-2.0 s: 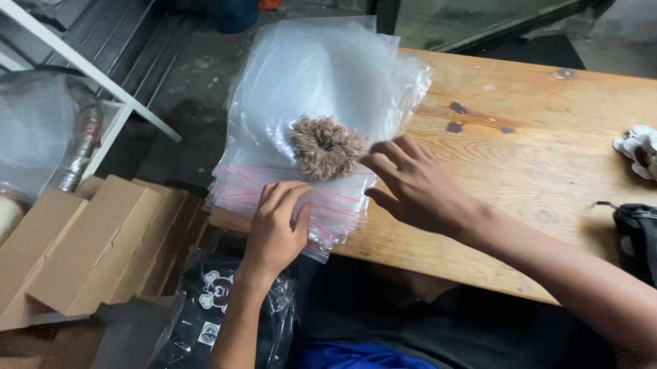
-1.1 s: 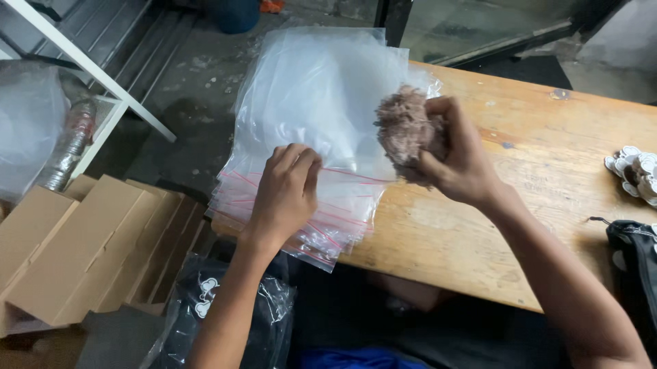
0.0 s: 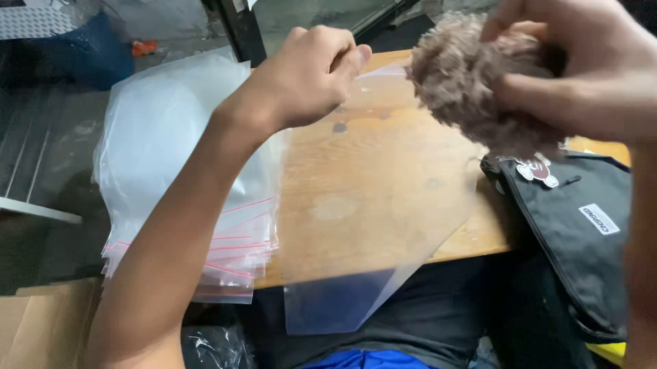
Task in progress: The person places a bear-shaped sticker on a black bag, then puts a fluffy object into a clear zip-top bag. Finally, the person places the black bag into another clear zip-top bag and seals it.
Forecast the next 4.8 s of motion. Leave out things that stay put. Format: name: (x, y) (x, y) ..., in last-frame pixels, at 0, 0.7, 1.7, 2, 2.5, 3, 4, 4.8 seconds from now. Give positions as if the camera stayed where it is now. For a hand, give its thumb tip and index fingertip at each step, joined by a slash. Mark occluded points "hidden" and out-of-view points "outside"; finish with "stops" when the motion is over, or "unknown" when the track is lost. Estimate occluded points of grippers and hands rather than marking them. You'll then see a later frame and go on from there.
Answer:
fluffy brown yarn duster: (483, 87) (406, 99) (324, 230) (329, 161) (322, 98) (331, 117) (360, 150) (393, 73)
clear zip-top bag: (375, 200) (377, 172) (374, 167) stops
left hand: (364, 48)/(330, 81) (356, 259)/(355, 246) (340, 259)/(340, 260) (343, 258)/(342, 253) (341, 255)/(340, 252) (339, 261)/(342, 252) (345, 261)/(345, 256) (344, 259)/(345, 253)
right hand: (497, 86)/(487, 49) (401, 91)/(406, 84) (330, 235)/(330, 228) (331, 171)/(328, 158) (324, 99)/(319, 88) (334, 115)/(326, 106) (369, 161)/(354, 143) (392, 71)/(392, 61)

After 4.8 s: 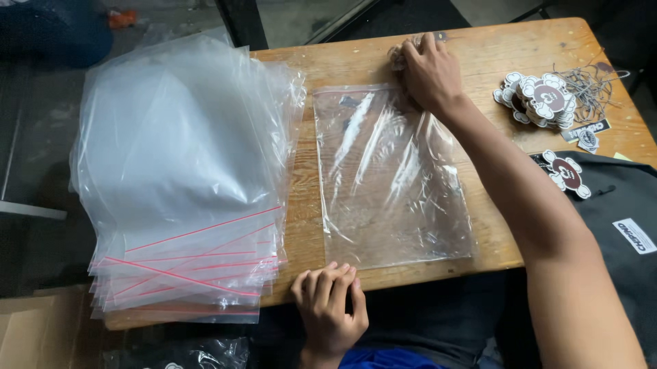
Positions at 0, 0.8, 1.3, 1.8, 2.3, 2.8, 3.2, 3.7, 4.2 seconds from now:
fluffy brown yarn duster: (409, 62) (355, 242) (415, 125) (424, 101) (365, 243) (435, 194) (467, 182) (331, 260) (318, 163)
left hand: (356, 280)/(356, 274) (350, 276)/(354, 273) (351, 275)/(354, 272) (353, 279)/(355, 275) (350, 276)/(352, 274) (351, 276)/(355, 274) (355, 279)/(356, 276) (349, 286)/(342, 278) (352, 281)/(350, 270)
right hand: (407, 59)/(408, 47) (360, 268)/(358, 238) (411, 125)/(419, 116) (428, 106)/(435, 81) (376, 259)/(359, 237) (445, 215)/(435, 194) (457, 190)/(461, 174) (342, 276)/(326, 259) (330, 159)/(313, 147)

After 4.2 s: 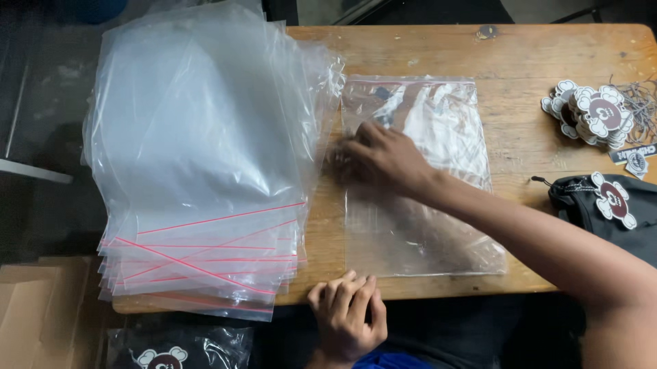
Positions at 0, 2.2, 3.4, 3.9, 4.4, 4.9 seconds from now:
fluffy brown yarn duster: (347, 159) (632, 250) (532, 275) (554, 267) (384, 262) (351, 225)
clear zip-top bag: (419, 176) (478, 176) (418, 186) (417, 179) (420, 173) (420, 173)
left hand: (377, 291)/(375, 280) (405, 298)/(413, 267) (372, 231)/(363, 219) (378, 231)/(352, 195) (383, 303)/(381, 289) (376, 299)/(382, 283)
right hand: (360, 156)/(345, 142) (644, 240)/outside (500, 263)/(524, 254) (518, 276)/(560, 267) (399, 278)/(401, 263) (359, 228)/(359, 218)

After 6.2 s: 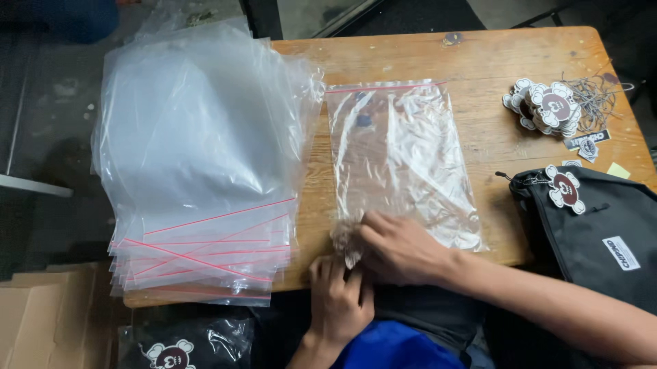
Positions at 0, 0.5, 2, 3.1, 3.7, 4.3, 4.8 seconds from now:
fluffy brown yarn duster: (351, 244) (349, 214) (354, 239) (390, 189) (433, 203) (428, 188) (334, 237)
left hand: (367, 276)/(364, 264) (364, 269)/(369, 255) (364, 267)/(363, 266) (367, 263)/(370, 256) (367, 264)/(370, 256) (374, 272)/(373, 260) (367, 294)/(365, 281)
right hand: (366, 252)/(366, 235) (364, 215)/(355, 203) (366, 257)/(362, 232) (405, 198)/(396, 181) (441, 217)/(441, 201) (436, 209)/(437, 188) (338, 251)/(344, 233)

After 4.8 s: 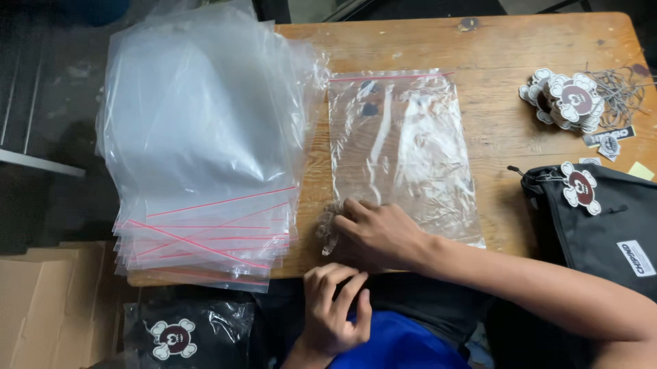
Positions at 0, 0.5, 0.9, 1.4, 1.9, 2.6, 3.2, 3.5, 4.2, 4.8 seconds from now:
fluffy brown yarn duster: (337, 230) (335, 253) (334, 178) (399, 58) (269, 137) (221, 137) stops
clear zip-top bag: (400, 164) (400, 164) (400, 164) (400, 164) (400, 164) (395, 186) (462, 128) (433, 126) (410, 148) (410, 141)
black pouch bag with bear tag: (611, 241) (611, 241) (611, 241) (611, 241) (611, 241) (611, 241) (611, 241) (611, 241) (611, 241) (608, 267)
left hand: (365, 289)/(364, 276) (356, 285)/(353, 280) (363, 267)/(356, 252) (356, 260)/(353, 266) (350, 279)/(349, 272) (374, 276)/(371, 279) (373, 242)/(380, 203) (385, 218)/(379, 201) (399, 228)/(393, 209) (573, 280)/(536, 235)
right hand: (340, 244)/(346, 227) (337, 257)/(342, 243) (341, 180)/(333, 167) (388, 49)/(407, 45) (245, 134)/(274, 121) (449, 271)/(448, 251) (557, 32)/(557, 40) (492, 40)/(490, 44) (454, 233)/(459, 229) outside

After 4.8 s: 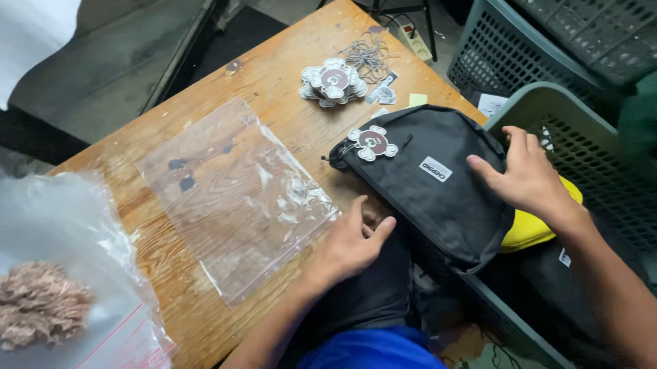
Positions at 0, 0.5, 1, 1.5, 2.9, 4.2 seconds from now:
clear zip-top bag: (238, 197) (238, 197) (238, 197) (238, 197) (227, 191) (226, 181)
black pouch bag with bear tag: (433, 184) (432, 190) (353, 242) (318, 276) (391, 246) (366, 279)
left hand: (391, 222)/(363, 198) (393, 180)/(380, 175) (283, 252)/(257, 217) (231, 296)/(211, 260) (255, 261)/(234, 262) (245, 240)/(231, 253)
right hand: (471, 162)/(504, 132) (478, 169)/(480, 156) (401, 225)/(394, 183) (357, 285)/(356, 255) (427, 269)/(414, 237) (421, 309)/(412, 288)

